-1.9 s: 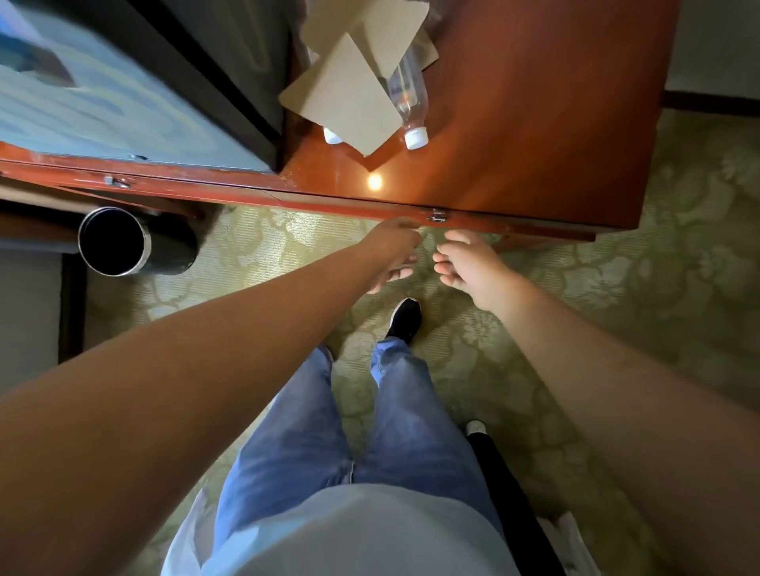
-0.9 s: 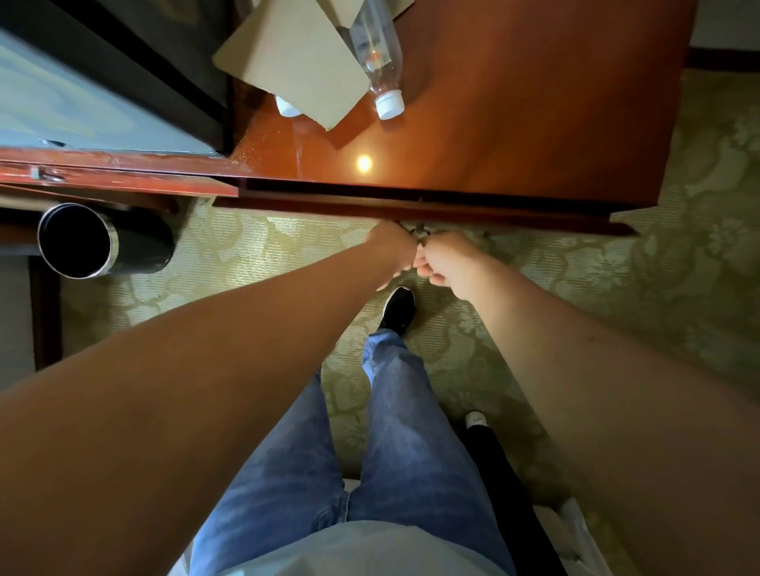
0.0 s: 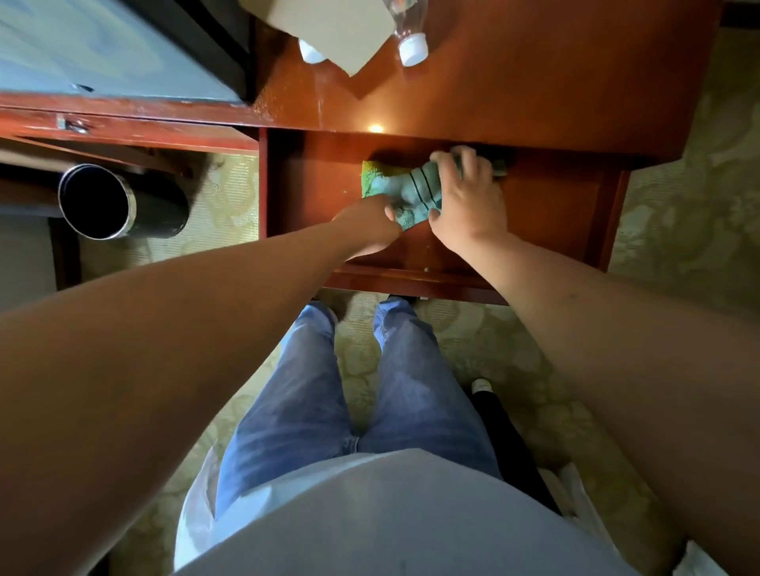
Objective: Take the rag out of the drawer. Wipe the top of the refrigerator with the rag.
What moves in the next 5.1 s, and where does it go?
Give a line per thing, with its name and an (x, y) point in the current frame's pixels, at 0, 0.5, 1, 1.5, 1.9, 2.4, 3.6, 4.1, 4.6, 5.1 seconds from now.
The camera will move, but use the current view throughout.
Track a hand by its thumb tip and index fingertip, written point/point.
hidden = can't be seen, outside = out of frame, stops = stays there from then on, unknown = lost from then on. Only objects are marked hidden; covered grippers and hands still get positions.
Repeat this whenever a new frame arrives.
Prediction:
red-brown wooden drawer: (427, 243) (427, 247) (434, 193) (441, 154) (352, 149) stops
green rag: (413, 192) (418, 206) (469, 277) (473, 230) (449, 211) outside hidden hidden hidden hidden
left hand: (400, 226)/(392, 229) (386, 293)/(365, 279) (378, 222)/(366, 227) (357, 190)/(361, 141) (417, 175)/(411, 119) outside unknown
right hand: (438, 215)/(439, 161) (440, 212)/(434, 197) (476, 261)/(475, 268) (473, 210)/(486, 157) (448, 192)/(467, 188) outside unknown

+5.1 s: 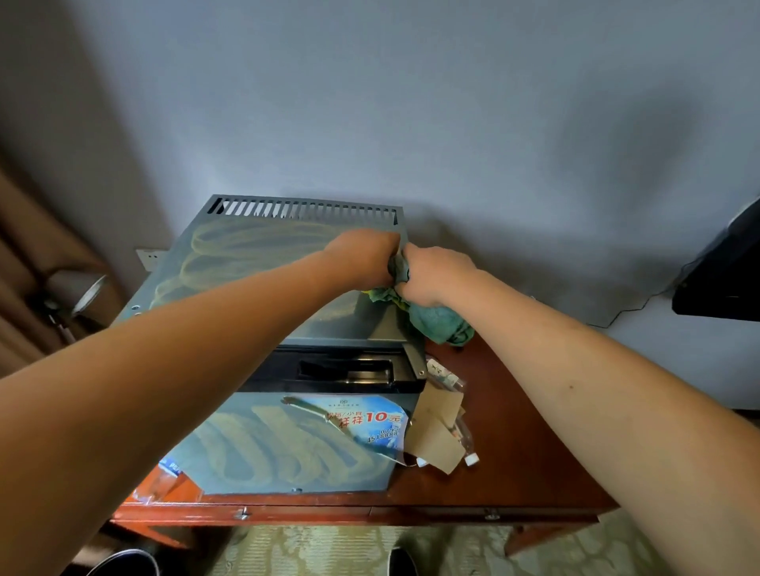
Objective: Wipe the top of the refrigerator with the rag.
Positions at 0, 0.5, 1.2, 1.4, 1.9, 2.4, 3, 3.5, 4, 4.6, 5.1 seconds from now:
green rag: (424, 310) (415, 248) (409, 241) (414, 262) (406, 263) (376, 235) (390, 265) (371, 240) (393, 281) (392, 266) (393, 297)
left hand: (391, 273)/(386, 254) (382, 221)/(378, 207) (379, 213)/(372, 198) (380, 234)/(374, 218) (365, 231)/(362, 218) (337, 207)/(331, 196) (346, 238)/(341, 224) (334, 211)/(328, 199) (350, 248)/(346, 233) (348, 241)/(350, 220) (351, 273)/(350, 249)
right hand: (403, 285)/(407, 262) (412, 230)/(406, 222) (400, 222)/(394, 200) (407, 244)/(400, 203) (386, 241)/(379, 201) (355, 216)/(355, 197) (363, 244)/(359, 203) (348, 219)/(351, 201) (365, 257)/(369, 219) (367, 250)/(369, 203) (372, 275)/(377, 233)

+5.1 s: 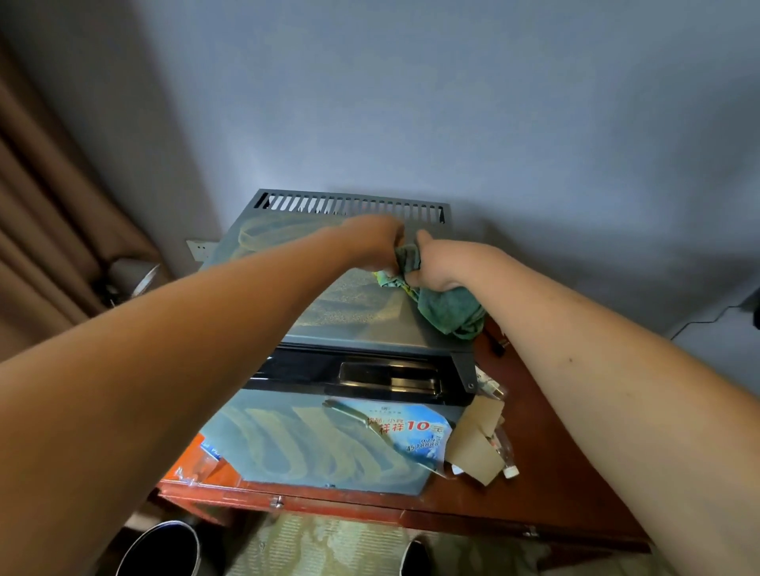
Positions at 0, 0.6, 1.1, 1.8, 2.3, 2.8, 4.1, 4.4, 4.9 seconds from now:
green rag: (438, 300) (448, 288) (445, 316) (444, 310) (434, 335) (421, 356) (404, 318) (395, 290) (413, 326)
left hand: (396, 273)/(396, 248) (403, 267)/(406, 243) (399, 283)/(398, 257) (397, 298)/(397, 267) (378, 304)/(370, 282) (359, 322)/(359, 294) (346, 290)/(340, 273) (339, 247)/(337, 247) (356, 299)/(352, 278)
right hand: (418, 276)/(424, 232) (417, 273)/(424, 237) (412, 289)/(423, 247) (404, 302)/(415, 263) (396, 309)/(401, 270) (367, 318)/(385, 279) (361, 289)/(369, 255) (373, 255)/(371, 228) (370, 292)/(369, 255)

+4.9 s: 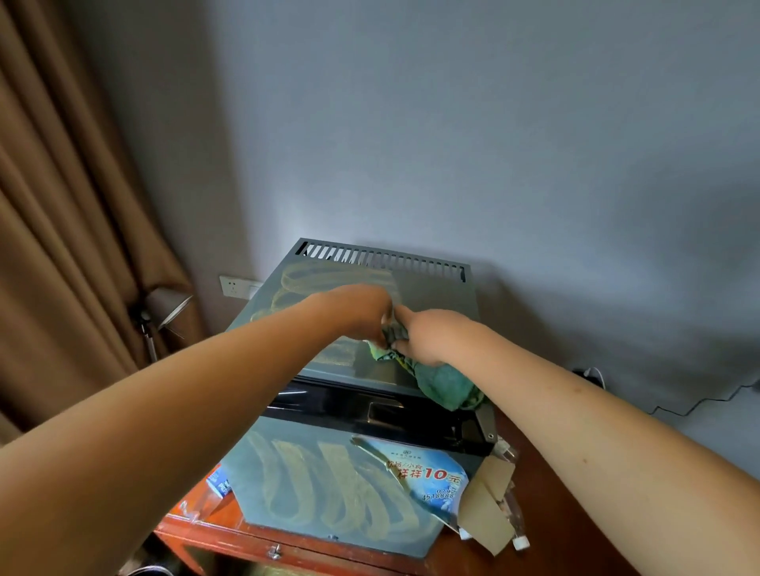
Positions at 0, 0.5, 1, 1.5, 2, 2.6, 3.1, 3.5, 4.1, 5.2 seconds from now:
green rag: (436, 375) (428, 333) (416, 326) (428, 357) (419, 313) (415, 317) (422, 322) (396, 291) (397, 291) (374, 286)
left hand: (385, 345)/(382, 325) (381, 300)/(378, 293) (380, 292)/(375, 284) (383, 314)/(381, 308) (381, 280)/(378, 274) (378, 280)/(376, 273) (372, 289)/(371, 286) (351, 265)/(348, 264) (348, 271)/(342, 269) (334, 265)/(331, 255)
right hand: (399, 339)/(399, 306) (398, 302)/(401, 275) (405, 300)/(394, 261) (421, 329)/(404, 281) (407, 287)/(399, 251) (405, 293)/(393, 254) (401, 297)/(395, 260) (378, 270)/(370, 244) (369, 273)/(360, 252) (345, 262)/(346, 248)

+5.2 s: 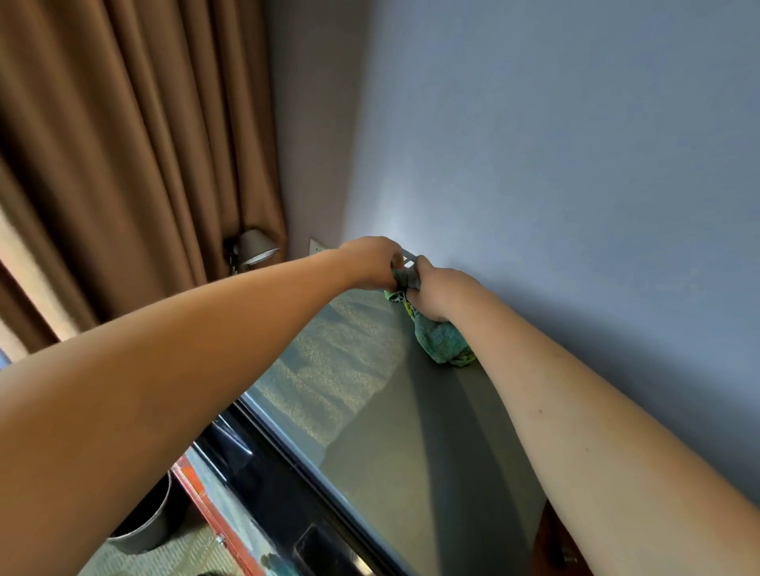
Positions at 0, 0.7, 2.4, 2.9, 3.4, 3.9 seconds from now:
green rag: (435, 331) (434, 329) (448, 392) (437, 380) (423, 432) (414, 363)
left hand: (396, 286)/(398, 272) (384, 289)/(381, 280) (388, 350)/(380, 338) (382, 333)/(370, 326) (357, 395)/(357, 356) (357, 329)/(353, 306)
right hand: (411, 287)/(423, 269) (407, 300)/(410, 282) (417, 339)/(425, 340) (403, 335)/(409, 299) (403, 383)/(390, 354) (382, 322)/(383, 293)

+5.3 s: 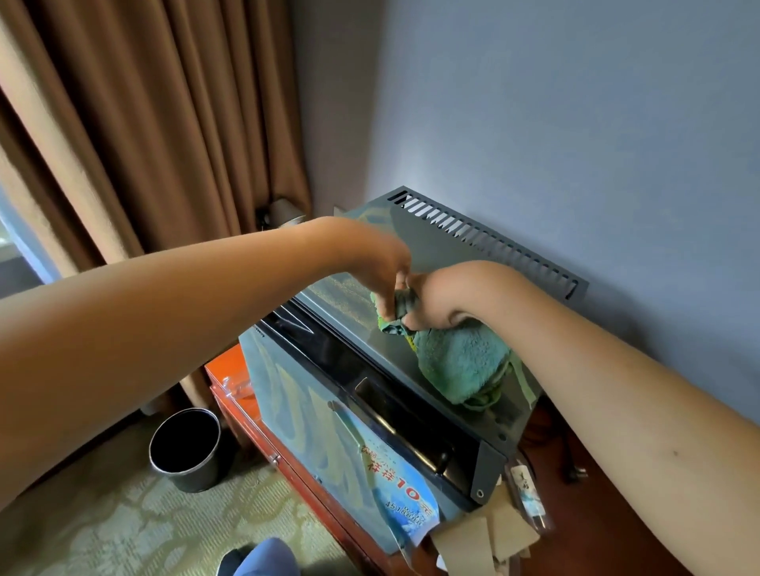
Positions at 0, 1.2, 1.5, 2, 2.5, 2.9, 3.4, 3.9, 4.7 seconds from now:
green rag: (454, 354) (384, 394) (396, 384) (432, 324) (422, 311) (377, 348) (359, 360) (396, 310) (333, 344)
left hand: (395, 320)/(396, 292) (347, 326)/(364, 304) (353, 317)/(366, 302) (391, 269)/(393, 258) (391, 253)/(400, 242) (342, 277)/(366, 268) (324, 286)/(346, 274) (362, 242)/(383, 236) (301, 272)/(318, 260)
right hand: (420, 303)/(429, 307) (362, 329)/(388, 316) (367, 320)/(398, 304) (401, 277)/(424, 268) (408, 261)/(425, 253) (362, 289)/(382, 280) (342, 291)/(378, 281) (379, 256)/(405, 251) (313, 282)/(344, 268)

